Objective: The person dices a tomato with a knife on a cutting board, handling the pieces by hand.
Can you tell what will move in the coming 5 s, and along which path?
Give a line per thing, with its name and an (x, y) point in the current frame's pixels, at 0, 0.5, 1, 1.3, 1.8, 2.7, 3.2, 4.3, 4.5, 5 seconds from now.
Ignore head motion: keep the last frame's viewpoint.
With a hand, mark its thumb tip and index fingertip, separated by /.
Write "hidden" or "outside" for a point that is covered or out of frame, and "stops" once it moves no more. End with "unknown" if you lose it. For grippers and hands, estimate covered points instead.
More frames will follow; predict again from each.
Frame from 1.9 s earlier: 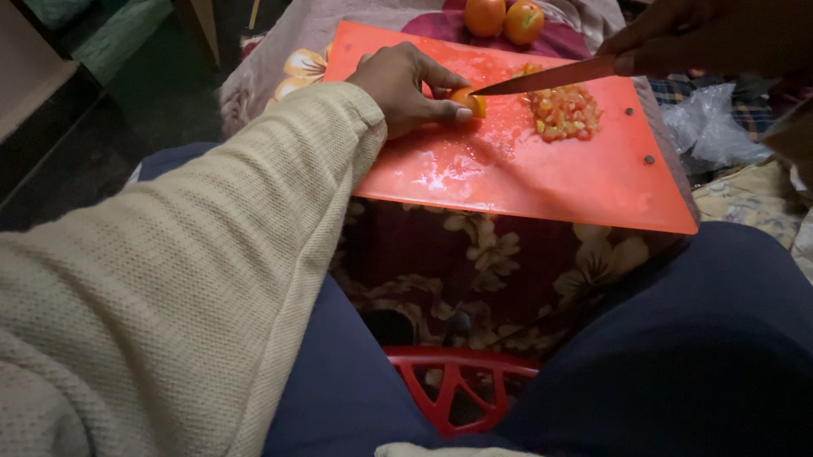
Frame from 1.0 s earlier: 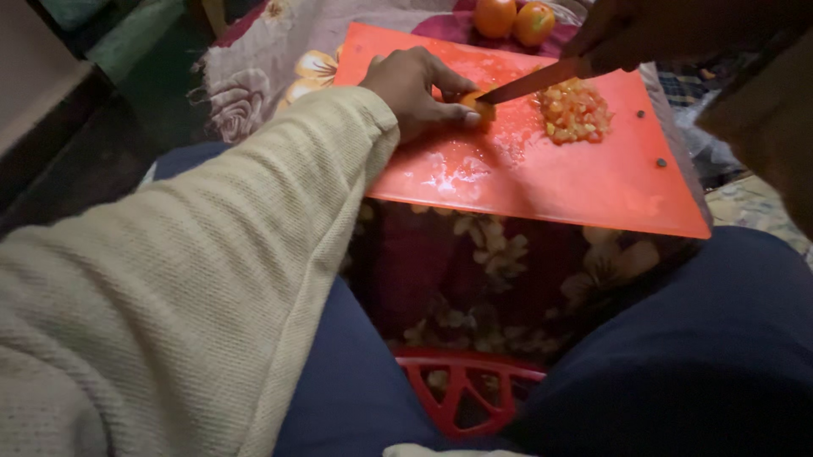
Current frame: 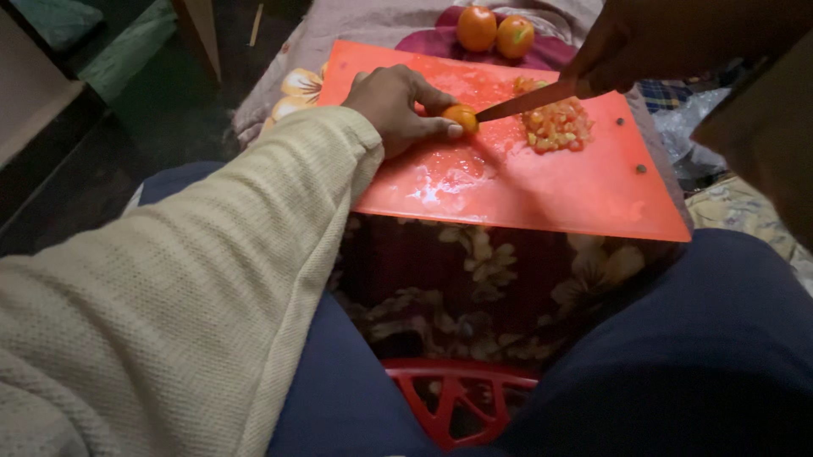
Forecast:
kitchen knife: (546, 95) (556, 103) (578, 99) (580, 105) (583, 96) (550, 106) (546, 106) (552, 122) (548, 129) (559, 141)
red-orange tomato piece: (460, 119) (462, 121) (464, 119) (443, 113) (450, 123) (454, 139) stops
left hand: (458, 135)/(453, 103) (454, 136)/(455, 109) (456, 136)/(455, 107) (450, 134)/(452, 86) (448, 130)/(432, 108) (456, 136)/(432, 115) (459, 145)/(452, 122) (451, 152)/(456, 125) (452, 152)/(456, 126) (453, 151)/(451, 119)
right hand: (588, 92)/(583, 79) (599, 101)/(604, 85) (625, 93)/(619, 81) (638, 104)/(626, 98) (626, 90)/(616, 88) (602, 104)/(601, 92) (597, 95)/(596, 91) (619, 125)/(596, 108) (609, 138)/(581, 121) (609, 167)/(563, 148)

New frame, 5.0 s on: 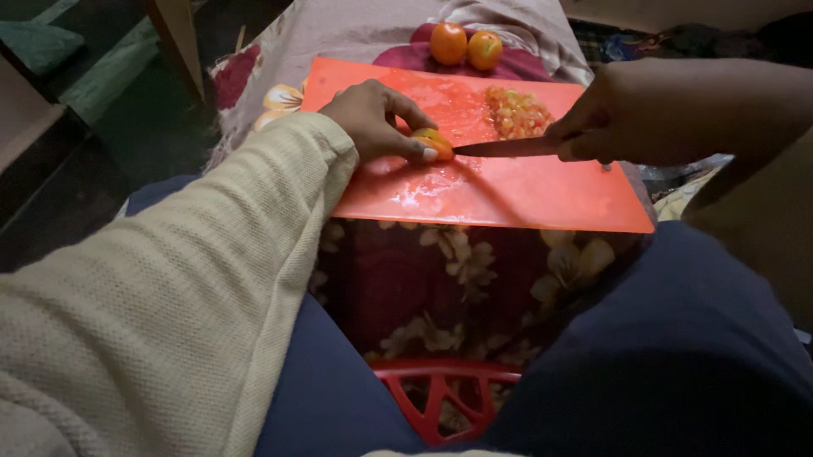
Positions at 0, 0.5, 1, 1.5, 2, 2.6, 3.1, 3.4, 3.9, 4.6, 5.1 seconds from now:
kitchen knife: (527, 147) (550, 154) (495, 149) (493, 160) (480, 163) (481, 133) (479, 120) (480, 123) (480, 125) (489, 120) (490, 117)
red-orange tomato piece: (433, 145) (434, 146) (433, 149) (427, 151) (426, 153) (430, 159) (430, 153) (426, 152) (423, 142) (414, 139) (429, 129)
yellowish tomato wedge: hidden hidden hidden hidden (435, 137) (443, 110) (443, 101) stops
left hand: (429, 161)/(426, 131) (427, 165)/(429, 124) (424, 163)/(427, 119) (435, 144)/(427, 116) (426, 151)/(417, 91) (425, 158)/(426, 98) (423, 160)/(417, 137) (419, 164)/(421, 149) (413, 129)/(414, 90) (435, 139)/(429, 97) (427, 143)/(425, 117)
right hand: (574, 170)/(531, 154) (599, 161)/(591, 150) (528, 168)/(523, 151) (513, 183)/(510, 165) (510, 188)/(503, 170) (509, 156)/(503, 138) (504, 143)/(498, 125) (506, 146)/(507, 125) (501, 149)/(503, 131) (510, 140)/(507, 140) (509, 151)/(501, 129)

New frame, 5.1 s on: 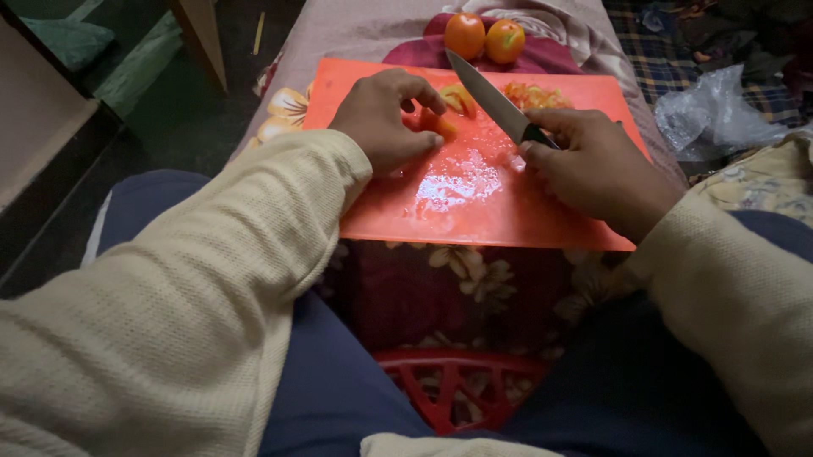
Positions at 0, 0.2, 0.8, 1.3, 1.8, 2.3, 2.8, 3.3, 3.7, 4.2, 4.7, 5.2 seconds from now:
kitchen knife: (503, 112) (499, 114) (547, 105) (526, 99) (526, 95) (511, 85) (505, 83) (496, 88) (493, 89) (495, 86) (505, 86) (510, 89)
left hand: (436, 141)/(433, 113) (444, 134)/(442, 114) (439, 115)/(435, 106) (443, 124)/(439, 108) (439, 133)/(435, 115) (436, 132)/(432, 113) (430, 128)/(429, 112) stops
right hand: (523, 149)/(515, 125) (520, 151)/(512, 125) (576, 112)/(576, 119) (572, 96)/(583, 90) (571, 85)/(590, 71) (550, 65)/(573, 70) (550, 64)/(579, 67) (569, 85)/(536, 69) (552, 76)/(549, 66) (544, 73)/(534, 63) (526, 79)/(550, 63) (550, 75)/(573, 68)

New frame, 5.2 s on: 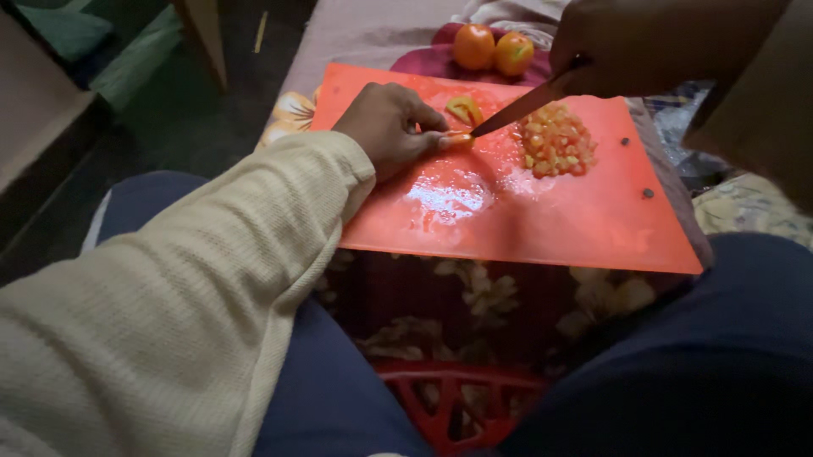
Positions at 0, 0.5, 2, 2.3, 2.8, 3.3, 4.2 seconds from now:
kitchen knife: (527, 103) (532, 108) (529, 140) (529, 140) (542, 148) (544, 165) (520, 155)
left hand: (444, 142)/(444, 126) (444, 141)/(444, 120) (449, 151)/(440, 141) (440, 143)/(441, 135) (438, 140)/(436, 135) (433, 144)/(444, 123) (456, 145)/(454, 131)
right hand: (570, 91)/(593, 85) (565, 107)/(590, 88) (573, 144)/(579, 153) (586, 152)/(578, 147) (600, 148)/(596, 155) (598, 176)/(575, 176) (583, 171)/(576, 174)

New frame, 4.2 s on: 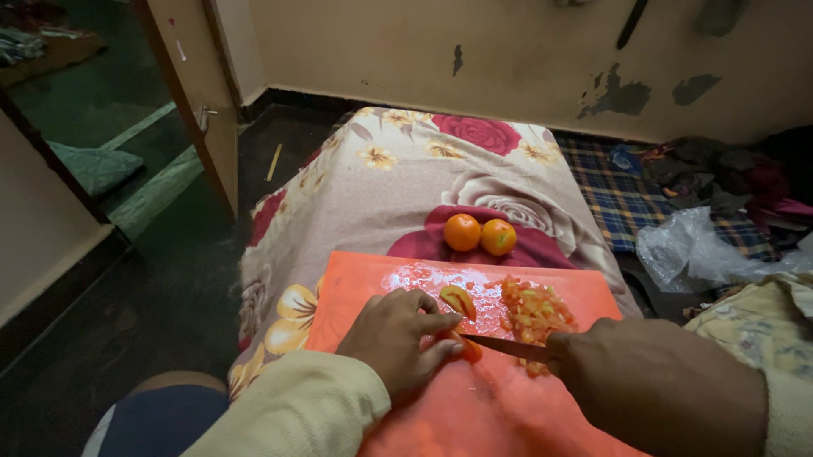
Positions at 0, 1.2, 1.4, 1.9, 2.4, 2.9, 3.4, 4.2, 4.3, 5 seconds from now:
kitchen knife: (523, 350) (505, 358) (507, 362) (509, 370) (516, 380) (530, 387) (501, 364) (477, 347) (475, 344) (501, 357)
red-orange tomato piece: (466, 348) (463, 343) (465, 344) (464, 346) (462, 345) (462, 346) (458, 346) (453, 334) (454, 334) (460, 357)
left hand: (460, 348)/(456, 328) (455, 342)/(463, 327) (455, 340)/(463, 326) (453, 340)/(459, 328) (448, 339)/(453, 328) (444, 338)/(453, 324) (444, 343)/(445, 311) (439, 343)/(434, 332) (439, 343)/(433, 335) (446, 354)/(432, 332)
right hand: (589, 377)/(582, 374) (550, 396)/(542, 379) (557, 398)/(547, 380) (556, 406)/(549, 395) (565, 413)/(560, 400) (588, 432)/(578, 414) (534, 404)/(542, 394) (505, 378)/(504, 369) (501, 387)/(505, 373) (545, 420)/(535, 390)

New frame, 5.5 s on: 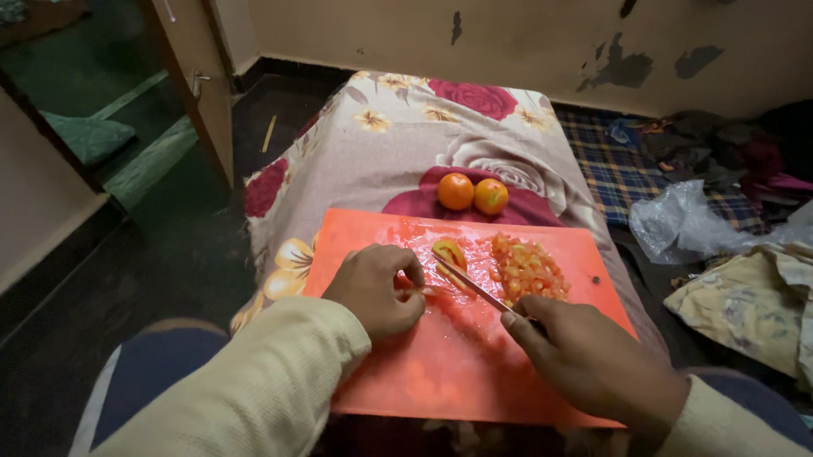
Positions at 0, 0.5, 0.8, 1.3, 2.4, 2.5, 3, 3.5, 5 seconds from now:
kitchen knife: (488, 297) (513, 248) (456, 247) (458, 212) (459, 297) (458, 296) (459, 302) (464, 289) (453, 297)
red-orange tomato piece: (437, 294) (435, 297) (437, 295) (430, 286) stops
thin tomato slice: (453, 277) (457, 277) (450, 267) (443, 243) (441, 250) stops
right hand: (500, 318)/(513, 326) (504, 293)/(527, 294) (471, 280)/(484, 275) (461, 253)/(478, 247) (493, 357)/(472, 287) (489, 352)/(472, 289) (492, 362)/(467, 290) (484, 334)/(475, 286) (480, 352)/(467, 300)

